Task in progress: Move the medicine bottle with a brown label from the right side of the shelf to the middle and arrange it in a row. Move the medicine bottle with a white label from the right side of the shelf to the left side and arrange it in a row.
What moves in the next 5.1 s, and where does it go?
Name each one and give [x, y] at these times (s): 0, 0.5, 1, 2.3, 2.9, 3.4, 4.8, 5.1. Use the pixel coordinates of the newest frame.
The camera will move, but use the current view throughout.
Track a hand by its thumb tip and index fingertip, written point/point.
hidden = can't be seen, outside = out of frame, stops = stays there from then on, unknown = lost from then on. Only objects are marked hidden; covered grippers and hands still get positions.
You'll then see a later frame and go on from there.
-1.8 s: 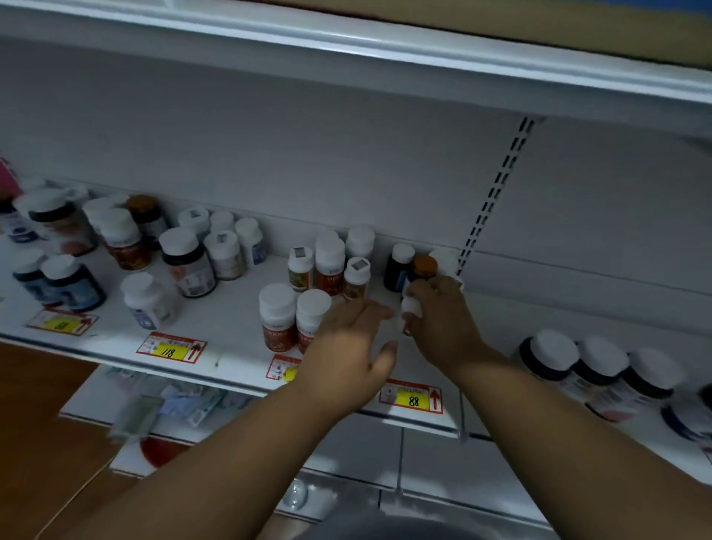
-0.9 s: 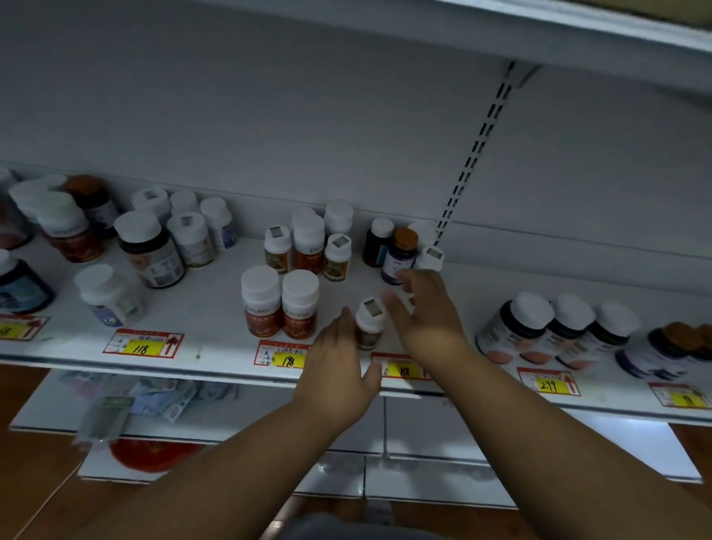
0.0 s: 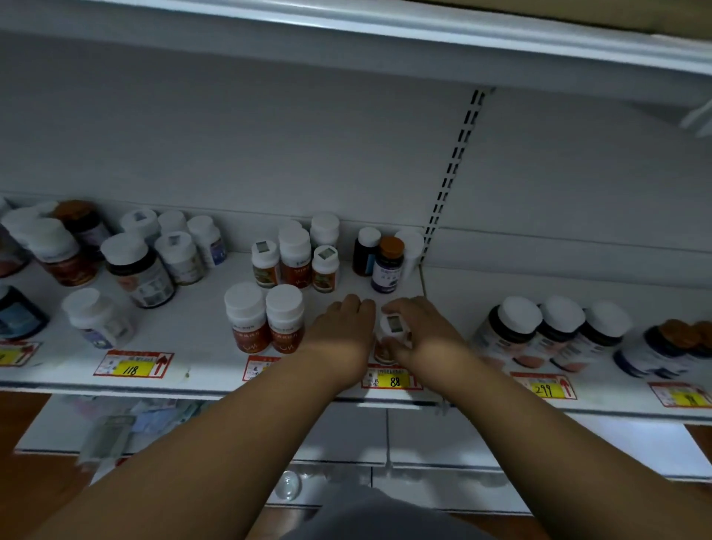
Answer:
dark purple bottle with orange cap: [387, 264] [387, 264] [386, 272] outside outside outside hidden hidden
left hand: [363, 341]/[369, 303] [365, 340]/[372, 301] [387, 320]/[372, 273] outside outside [706, 369]/[702, 318] [391, 311]/[374, 279] [367, 309]/[358, 276]
right hand: [385, 339]/[383, 306] [382, 332]/[381, 298] [381, 262]/[388, 249] outside outside outside [401, 260]/[406, 243] [396, 245]/[411, 234]

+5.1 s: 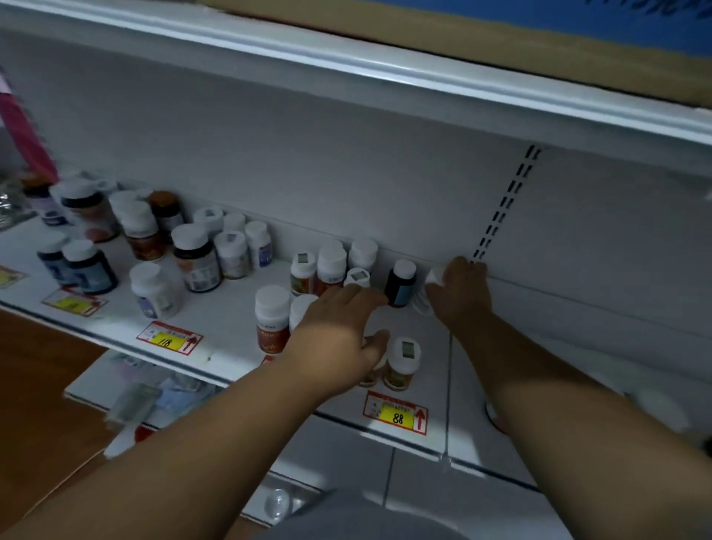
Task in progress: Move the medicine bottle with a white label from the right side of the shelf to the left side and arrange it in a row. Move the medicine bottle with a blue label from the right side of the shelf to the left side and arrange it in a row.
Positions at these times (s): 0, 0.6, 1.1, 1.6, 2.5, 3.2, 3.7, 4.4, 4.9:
white bottle with white label: [429, 289] [423, 334] [394, 343] [195, 348] outside outside stops
left hand: [381, 334]/[379, 301] [344, 340]/[354, 321] [319, 342]/[340, 325] [127, 370]/[171, 353] outside outside/[17, 230] outside [85, 424]/[104, 396] [288, 316]/[297, 297]
right hand: [430, 282]/[447, 275] [441, 296]/[408, 291] [386, 307]/[380, 297] [204, 314]/[189, 302] outside outside/[6, 201] outside [97, 405]/[114, 372] [327, 299]/[339, 283]

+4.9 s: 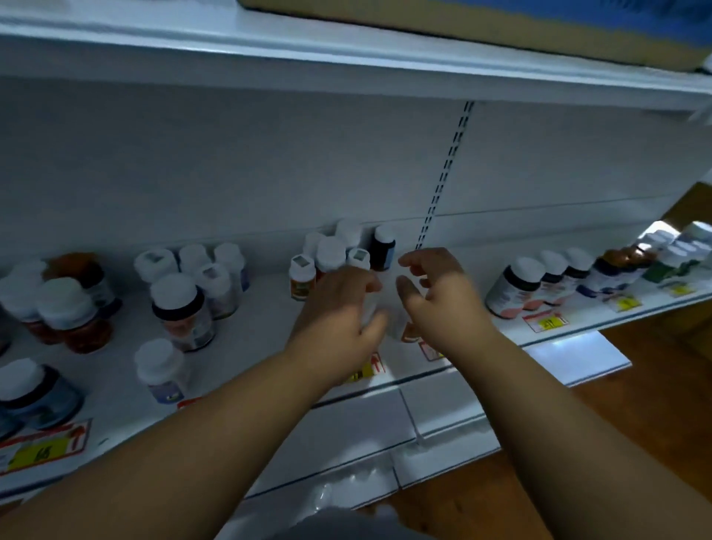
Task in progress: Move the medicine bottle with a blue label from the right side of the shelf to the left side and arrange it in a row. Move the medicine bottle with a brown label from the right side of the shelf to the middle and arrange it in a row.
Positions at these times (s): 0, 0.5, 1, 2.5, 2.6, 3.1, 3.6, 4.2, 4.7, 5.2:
dark bottle with blue label: [382, 248] [379, 250] [385, 230] [84, 389] stops
small white bottle with brown label: [358, 261] [358, 261] [358, 261] [358, 261] [358, 261] [358, 261] [358, 262] [358, 265] [415, 252] [411, 352]
left hand: [383, 308]/[376, 289] [390, 255]/[379, 244] [386, 264]/[369, 247] [39, 409]/[31, 359] [45, 405]/[30, 357] [32, 412]/[32, 361] [278, 335]/[272, 298] [354, 301]/[334, 277] [377, 287]/[357, 255] [393, 362]/[388, 338]
right hand: [401, 278]/[399, 261] [392, 248]/[385, 232] [384, 211]/[398, 209] [50, 390]/[66, 352] [46, 391]/[68, 353] [147, 369]/[153, 349] [325, 288]/[322, 287] [354, 262]/[360, 246] [427, 219]/[416, 227] [420, 299]/[412, 310]

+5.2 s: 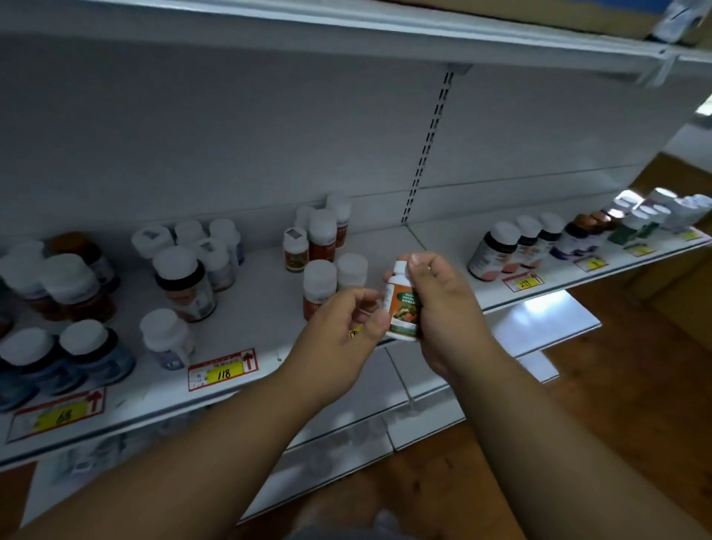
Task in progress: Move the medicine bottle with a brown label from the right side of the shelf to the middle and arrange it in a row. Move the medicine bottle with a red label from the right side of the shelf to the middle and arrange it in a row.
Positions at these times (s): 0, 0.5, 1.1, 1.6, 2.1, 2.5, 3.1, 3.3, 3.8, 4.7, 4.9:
small white bottle with brown label: [403, 302] [485, 316] [461, 264] [447, 269] stops
white-capped bottle with red label: [322, 234] [322, 234] [322, 234] [322, 234] [322, 234] [321, 240] [373, 239] [362, 256] [368, 276] [368, 270] [368, 270]
small white bottle with brown label: [295, 248] [295, 248] [295, 248] [295, 248] [295, 248] [295, 248] [295, 248] [295, 248] [295, 248] [328, 216] [383, 216]
left hand: [387, 310]/[381, 295] [481, 320]/[457, 302] [447, 275]/[431, 246] [436, 278]/[423, 246] [396, 261]/[379, 240] [339, 253]/[319, 229] [360, 285]/[340, 250] [356, 286]/[334, 257] [359, 285]/[331, 258] [364, 267]/[345, 243] [412, 281]/[406, 274]
right hand: [409, 256]/[402, 266] [493, 280]/[487, 283] [460, 258]/[457, 241] [450, 269]/[441, 253] [391, 209]/[381, 203] [314, 229]/[324, 213] [367, 218]/[372, 202] [354, 259]/[355, 234] [359, 276]/[358, 252] [333, 196]/[327, 186] [391, 186]/[382, 180]

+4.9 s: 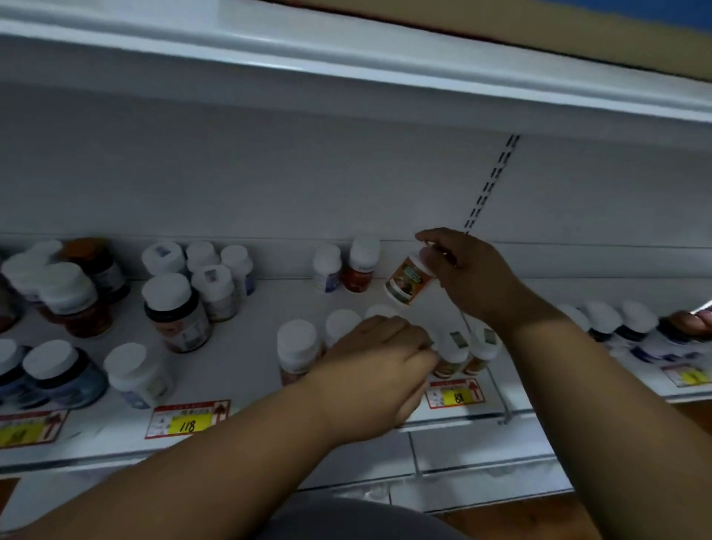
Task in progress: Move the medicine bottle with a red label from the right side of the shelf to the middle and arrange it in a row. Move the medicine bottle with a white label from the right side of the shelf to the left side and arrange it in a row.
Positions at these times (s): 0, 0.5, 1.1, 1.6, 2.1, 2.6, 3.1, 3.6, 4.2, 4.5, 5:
small white bottle with brown label: [411, 276] [422, 312] [417, 317] stops
white-capped bottle with red label: [360, 264] [360, 264] [360, 264] [362, 268] [322, 283] [308, 302] stops
small white bottle with blue label: [326, 268] [326, 268] [326, 268] [326, 268] [327, 268] [328, 267] [329, 266] [329, 278] [195, 370] [192, 367] [193, 364]
large dark bottle with pink label: [176, 313] [176, 313] [176, 313] [176, 313] [176, 313] [176, 313] [176, 313] [176, 313] [176, 313] [176, 313] [174, 295]
left hand: [422, 377]/[418, 362] [458, 395]/[444, 362] [457, 382]/[449, 355] [352, 354]/[338, 307] [336, 355]/[320, 299] [325, 366]/[304, 302] [318, 320]/[286, 274] [325, 312]/[295, 266] [108, 409]/[125, 355] [110, 407]/[121, 373] [124, 397]/[129, 353]
right hand: [424, 246]/[416, 234] [420, 316]/[407, 291] [409, 313]/[403, 293] [362, 256]/[373, 240] [315, 290]/[316, 261] [319, 267]/[317, 264] [327, 261]/[335, 246] [313, 215]/[332, 245] [164, 369]/[202, 361] [163, 365]/[182, 346] [145, 298]/[178, 260]

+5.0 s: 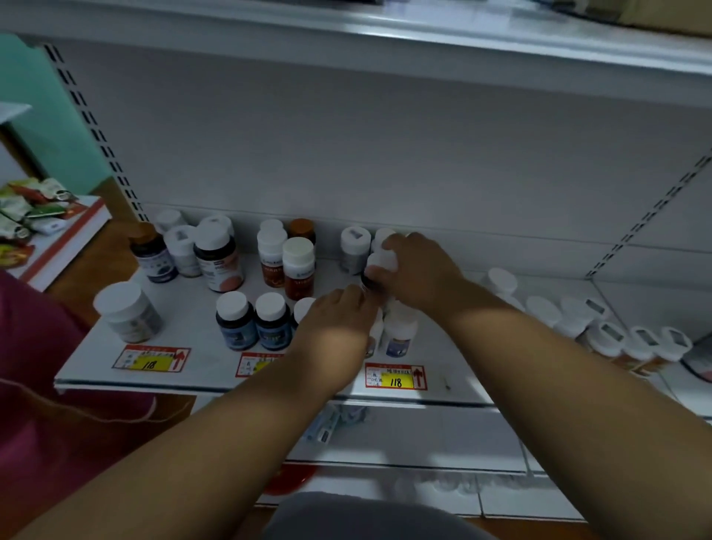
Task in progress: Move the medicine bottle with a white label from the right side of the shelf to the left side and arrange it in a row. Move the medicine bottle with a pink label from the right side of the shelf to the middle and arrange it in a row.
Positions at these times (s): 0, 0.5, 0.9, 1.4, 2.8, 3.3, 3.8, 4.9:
large dark bottle with pink label: [379, 271] [419, 241] [626, 291] outside outside outside hidden hidden
white bottle with white and gold label: [402, 271] [402, 271] [402, 271] [402, 271] [402, 271] [402, 271] [402, 271] [514, 264]
left hand: [358, 349]/[362, 314] [408, 280]/[380, 239] [652, 355]/[597, 298] outside outside outside [475, 315]/[463, 295] [499, 279]/[477, 267]
right hand: [370, 270]/[386, 241] [446, 216]/[448, 207] [690, 262]/[667, 235] outside outside [707, 277]/[690, 265] [471, 271]/[462, 256] [528, 223]/[516, 231]

